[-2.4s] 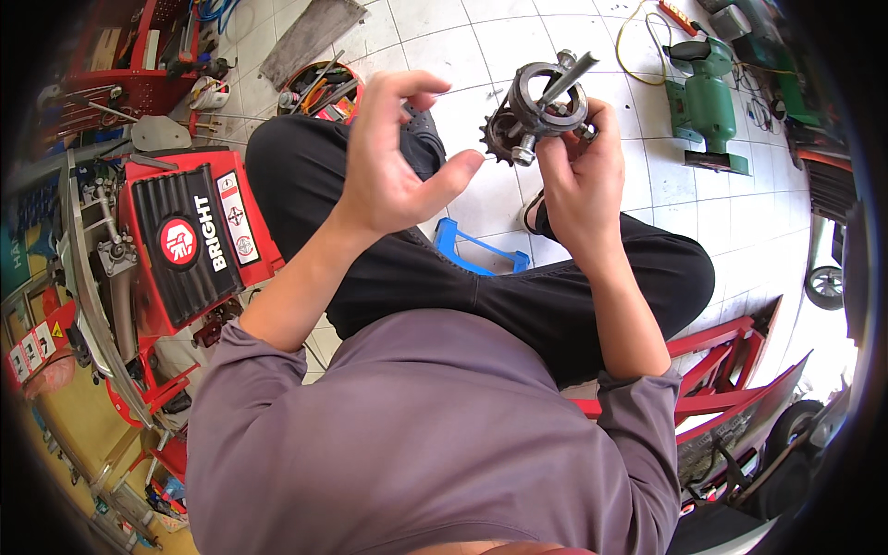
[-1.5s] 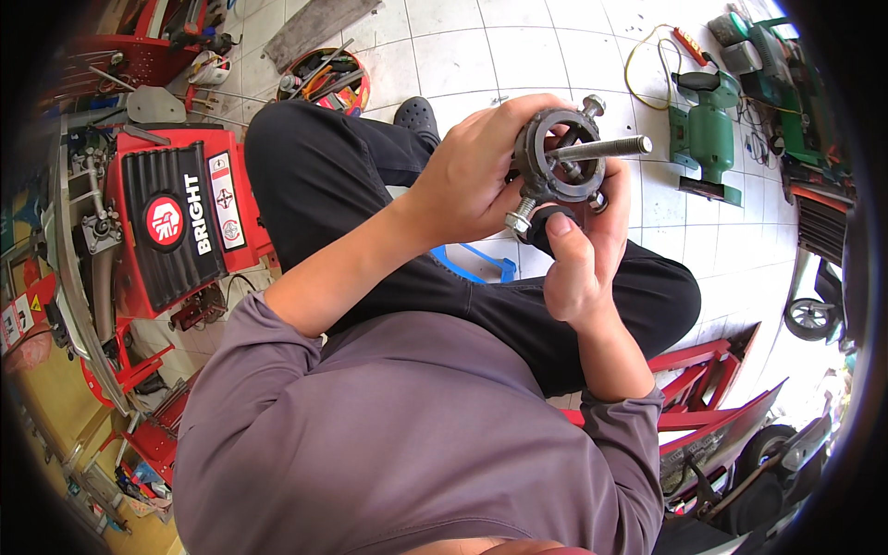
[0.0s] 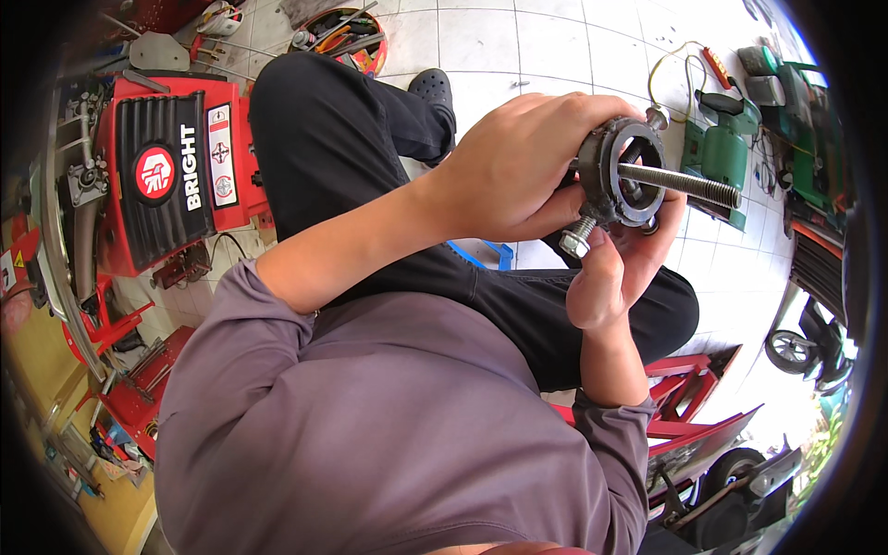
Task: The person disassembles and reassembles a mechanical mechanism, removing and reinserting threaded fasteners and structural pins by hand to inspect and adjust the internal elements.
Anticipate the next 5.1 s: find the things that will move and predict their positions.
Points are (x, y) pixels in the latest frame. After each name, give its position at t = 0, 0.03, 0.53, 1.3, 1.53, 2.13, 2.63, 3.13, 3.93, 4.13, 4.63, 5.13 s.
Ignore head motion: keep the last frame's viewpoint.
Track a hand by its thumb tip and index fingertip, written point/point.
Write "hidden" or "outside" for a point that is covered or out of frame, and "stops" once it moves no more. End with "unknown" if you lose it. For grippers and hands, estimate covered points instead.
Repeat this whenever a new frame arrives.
dark metal cylindrical puller tool with threaded rod and side bolts: (619, 173) (618, 174) (620, 175) (617, 171) (617, 171) (617, 174) (631, 191) (632, 193) (612, 150) (597, 140) stops
left hand: (603, 188)/(629, 112) (601, 185)/(630, 113) (598, 184)/(631, 114) (598, 180)/(628, 112) (611, 190)/(627, 110) (610, 189)/(626, 114) (612, 198)/(643, 125) (619, 220)/(638, 129) (596, 172)/(607, 101) (596, 166)/(594, 99) (598, 169)/(600, 105) (604, 177)/(603, 98)
right hand: (588, 225)/(633, 156) (588, 226)/(636, 156) (586, 227)/(642, 161) (581, 221)/(631, 162) (580, 224)/(629, 165) (578, 225)/(623, 167) (593, 234)/(676, 170) (587, 248)/(662, 177) (593, 205)/(628, 149) (595, 180)/(623, 146) (628, 189)/(647, 173) (669, 189)/(691, 180)

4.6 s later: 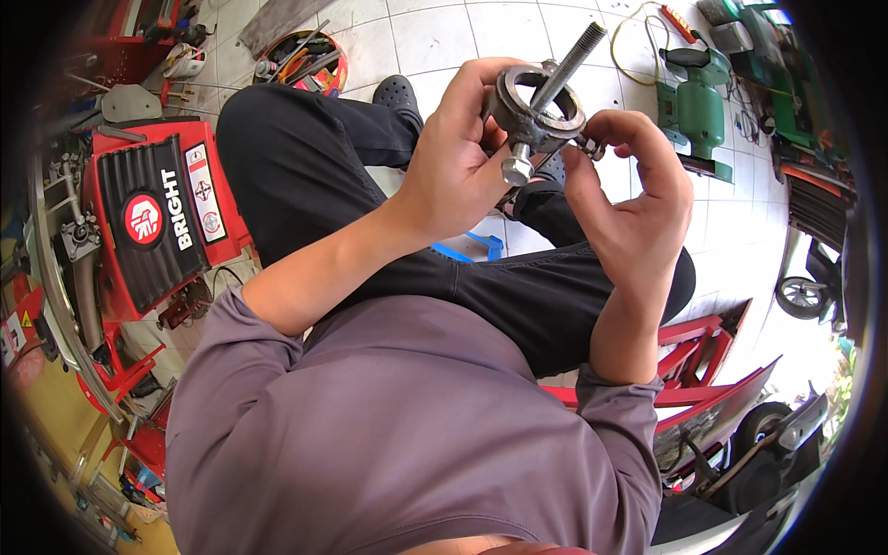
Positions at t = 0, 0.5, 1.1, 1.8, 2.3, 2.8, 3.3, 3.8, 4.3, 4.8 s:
left hand: (541, 141)/(531, 77) (548, 147)/(531, 68) (540, 139)/(532, 80) (546, 144)/(538, 88) (548, 138)/(541, 88) (552, 139)/(542, 92) (552, 137)/(547, 89) stops
right hand: (576, 155)/(593, 134) (619, 145)/(639, 130) (600, 155)/(628, 117) (630, 180)/(646, 156) (611, 181)/(601, 135) (633, 184)/(627, 141) (643, 160)/(640, 121) (581, 153)/(591, 137) (574, 146)/(592, 129) (577, 149)/(586, 136)

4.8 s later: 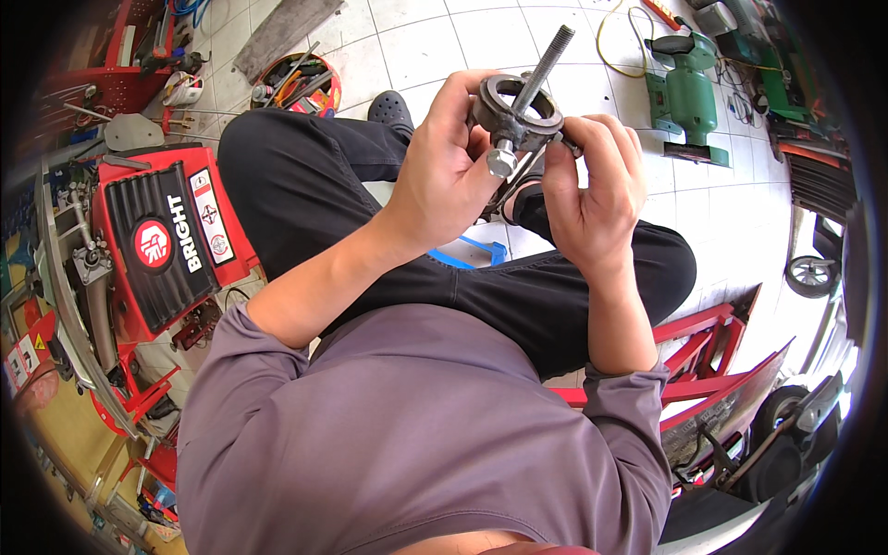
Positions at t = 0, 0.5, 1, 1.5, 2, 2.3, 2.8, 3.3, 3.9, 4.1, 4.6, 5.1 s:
dark metal cylindrical puller tool with threaded rod and side bolts: (516, 121) (527, 136) (526, 99) (542, 118) (593, 171) (579, 182) (560, 218) (540, 196) (535, 173) stops
left hand: (519, 142)/(513, 88) (520, 153)/(512, 84) (528, 131)/(514, 59) (458, 61)/(477, 40) (520, 154)/(536, 80) (519, 193)/(562, 86) (506, 342)/(590, 122) (539, 312)/(552, 116) (544, 268)/(536, 114) (545, 267)/(536, 111) (548, 273)/(540, 120) (541, 277)/(542, 98)
right hand: (551, 146)/(557, 132) (562, 167)/(569, 142) (543, 144)/(551, 109) (569, 93)/(542, 94) (593, 140)/(533, 157) (570, 162)/(523, 192) (539, 201)/(504, 190) (572, 201)/(541, 136) (519, 191)/(508, 146) (519, 190)/(510, 142) (514, 200)/(511, 150) (522, 197)/(522, 142)

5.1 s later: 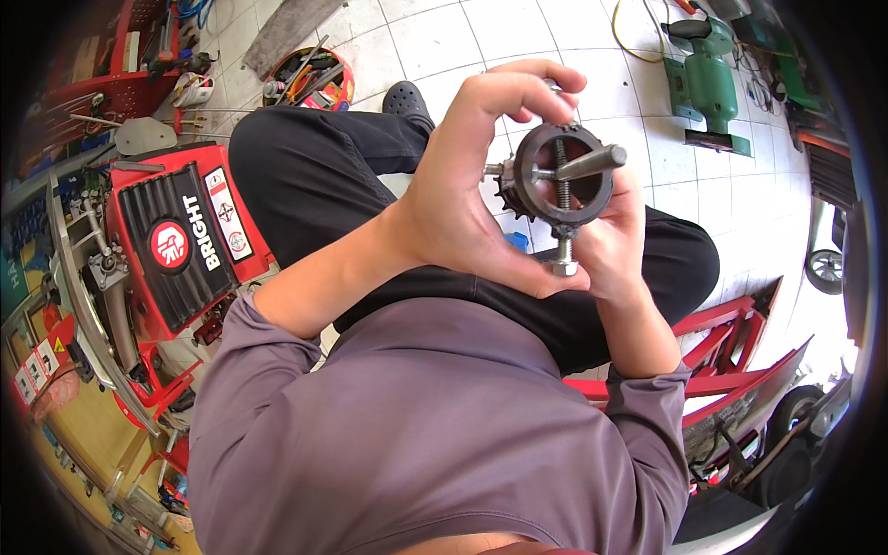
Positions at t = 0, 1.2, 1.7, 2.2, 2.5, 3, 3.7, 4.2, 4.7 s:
dark metal cylindrical puller tool with threaded rod and side bolts: (558, 175) (562, 111) (426, 47) (445, 24) (444, 16) (447, 11) outside outside outside
silver hex-head bolt: (485, 70) (485, 70) (485, 70) (485, 70) (489, 64) (497, 48) (514, 14) (566, 26) (578, 54)
left hand: (560, 280)/(559, 92) (524, 164)/(533, 78) (435, 21)/(450, 33) (448, 54)/(433, 36) (450, 44)/(435, 24) (456, 32)/(451, 13) outside (528, 5)/outside (565, 43)/(556, 5)
right hand: (540, 196)/(539, 138) (558, 122)/(545, 90) (614, 72)/(616, 105) (533, 108)/(541, 102) (506, 104)/(514, 99) (481, 80)/(490, 84) (498, 7)/(503, 23) (548, 31)/(549, 50) (581, 51)/(578, 70)

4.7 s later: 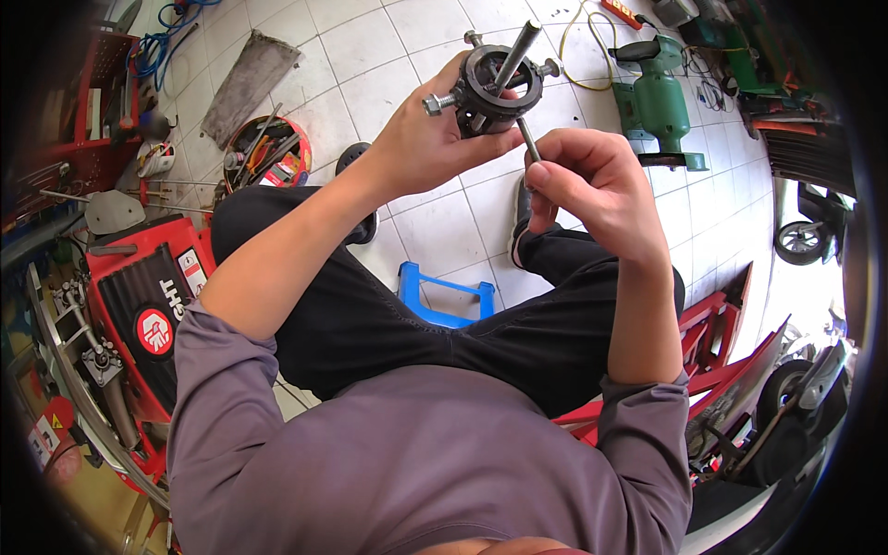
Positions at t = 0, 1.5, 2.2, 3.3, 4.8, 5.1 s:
dark metal cylindrical puller tool with threaded rod and side bolts: (497, 90) (423, 150) (405, 155) (462, 149) (460, 160) (460, 160)
silver hex-head bolt: (529, 142) (584, 101) hidden (574, 100) (519, 114) (494, 111)
left hand: (516, 141)/(507, 93) (422, 165)/(418, 149) (399, 156)/(405, 151) (444, 158)/(449, 148) (530, 95)/(533, 104) (491, 112)/(503, 120)
right hand: (532, 168)/(528, 181) (578, 112)/(586, 128) (587, 110)/(590, 128) (570, 107)/(576, 123) (534, 131)/(540, 118) (505, 142)/(512, 132)

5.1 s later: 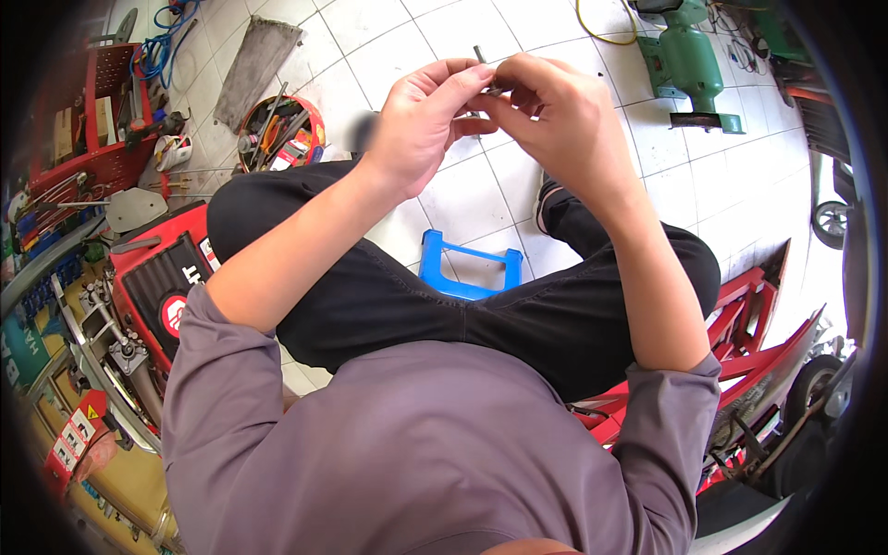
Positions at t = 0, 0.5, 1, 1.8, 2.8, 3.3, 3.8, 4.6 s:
silver hex-head bolt: (484, 67) (505, 72) (505, 81) (506, 81) (500, 79) (500, 78) (499, 76) (522, 81)
small silver hex nut: hidden (526, 66) (521, 79) (526, 83) (509, 80) (494, 77) (487, 75) (519, 81)
left hand: (475, 67)/(493, 75) (483, 85)/(487, 77) (488, 88)/(492, 79) (480, 82)/(487, 70) (471, 84)/(478, 58) (466, 78)/(471, 54) (465, 79)/(470, 54) (497, 164)/(498, 111)
right hand: (495, 100)/(504, 88) (527, 79)/(532, 55) (530, 94)/(529, 69) (528, 141)/(529, 104) (520, 176)/(507, 115) (514, 181)/(511, 134) (522, 144)/(518, 64) (549, 91)/(537, 113)

